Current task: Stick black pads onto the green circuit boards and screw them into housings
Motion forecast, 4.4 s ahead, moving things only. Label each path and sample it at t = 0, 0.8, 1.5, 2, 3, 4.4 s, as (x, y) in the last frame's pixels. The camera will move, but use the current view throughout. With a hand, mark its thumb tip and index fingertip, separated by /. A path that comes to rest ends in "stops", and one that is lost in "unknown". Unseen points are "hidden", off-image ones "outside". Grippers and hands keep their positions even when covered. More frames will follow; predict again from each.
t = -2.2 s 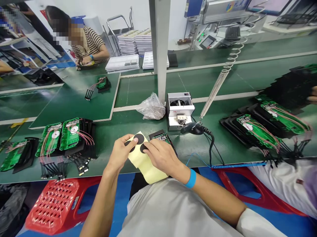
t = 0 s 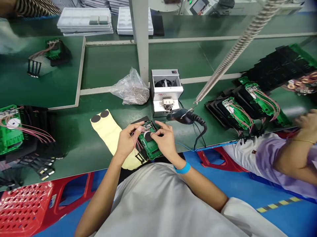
left hand: (143, 127)/(144, 129) (143, 129)/(145, 131) (143, 130)/(145, 131) (143, 130)/(145, 131) (146, 136)/(143, 125) (150, 134)/(148, 114)
right hand: (152, 134)/(154, 138) (152, 132)/(153, 139) (150, 132)/(152, 137) (150, 132)/(152, 138) (150, 134)/(152, 138) (155, 136)/(156, 131)

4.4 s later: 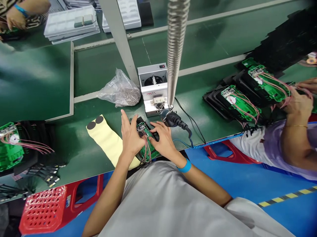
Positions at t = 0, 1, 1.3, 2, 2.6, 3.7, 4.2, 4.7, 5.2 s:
left hand: (145, 135)/(140, 116) (141, 134)/(138, 123) (140, 135)/(138, 122) (140, 134)/(138, 122) (140, 134)/(138, 121) (142, 134)/(141, 122) stops

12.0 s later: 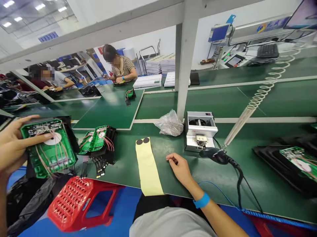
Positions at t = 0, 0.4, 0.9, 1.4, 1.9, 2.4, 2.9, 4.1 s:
yellow pad backing sheet: (148, 167) (148, 167) (144, 162) (130, 166) (147, 165) (148, 165) (148, 165) (154, 174)
green circuit board in housing: (51, 146) (172, 170) (174, 169) (173, 168) stops
round black pad: (146, 140) (146, 140) (143, 140) (131, 146) (154, 143) (156, 143) (156, 143) (161, 159)
left hand: (65, 139)/(47, 114) (169, 159)/(162, 147) (158, 155)/(156, 146) (134, 156)/(128, 149) (156, 155)/(152, 145) unknown
right hand: (169, 158)/(166, 159) (175, 169)/(172, 162) (180, 171)/(183, 159) (177, 168)/(174, 165) (173, 168)/(173, 161) (172, 168)/(173, 160) (174, 170)/(170, 160) (166, 160)/(158, 153)

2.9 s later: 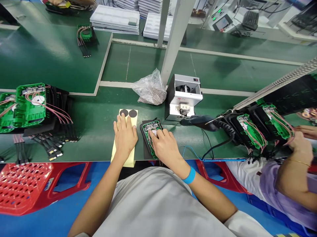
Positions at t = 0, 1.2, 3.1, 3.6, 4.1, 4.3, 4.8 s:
yellow pad backing sheet: (125, 138) (134, 149) (138, 148) (109, 134) (107, 133) stops
round black pad: (133, 113) (142, 132) hidden (165, 149) (163, 130) (163, 123) (166, 120)
left hand: (134, 127)/(130, 116) (139, 133)/(135, 120) unknown
right hand: (154, 140)/(150, 131) (149, 133)/(139, 125) (153, 144)/(147, 147) (174, 154)/(175, 153) (169, 149)/(170, 131) (167, 149)/(167, 128) (172, 147)/(170, 126)

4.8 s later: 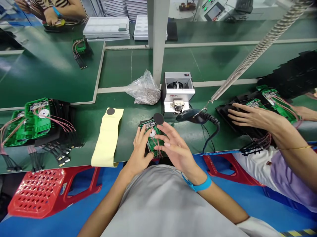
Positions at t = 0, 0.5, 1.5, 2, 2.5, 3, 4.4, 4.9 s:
round black pad: (158, 118) (155, 122) (165, 137) (160, 138) (155, 135) (152, 133) stops
left hand: (149, 152)/(152, 130) (149, 149)/(145, 129) (150, 129)/(153, 129) (154, 135)/(157, 132) (150, 125)/(151, 126) (150, 127)/(151, 127) (150, 128)/(151, 127) (151, 136)/(150, 122)
right hand: (164, 143)/(163, 123) (162, 144)/(160, 125) (168, 137)/(169, 136) (167, 136)/(166, 138) (158, 132)/(161, 138) (155, 131)/(156, 136) stops

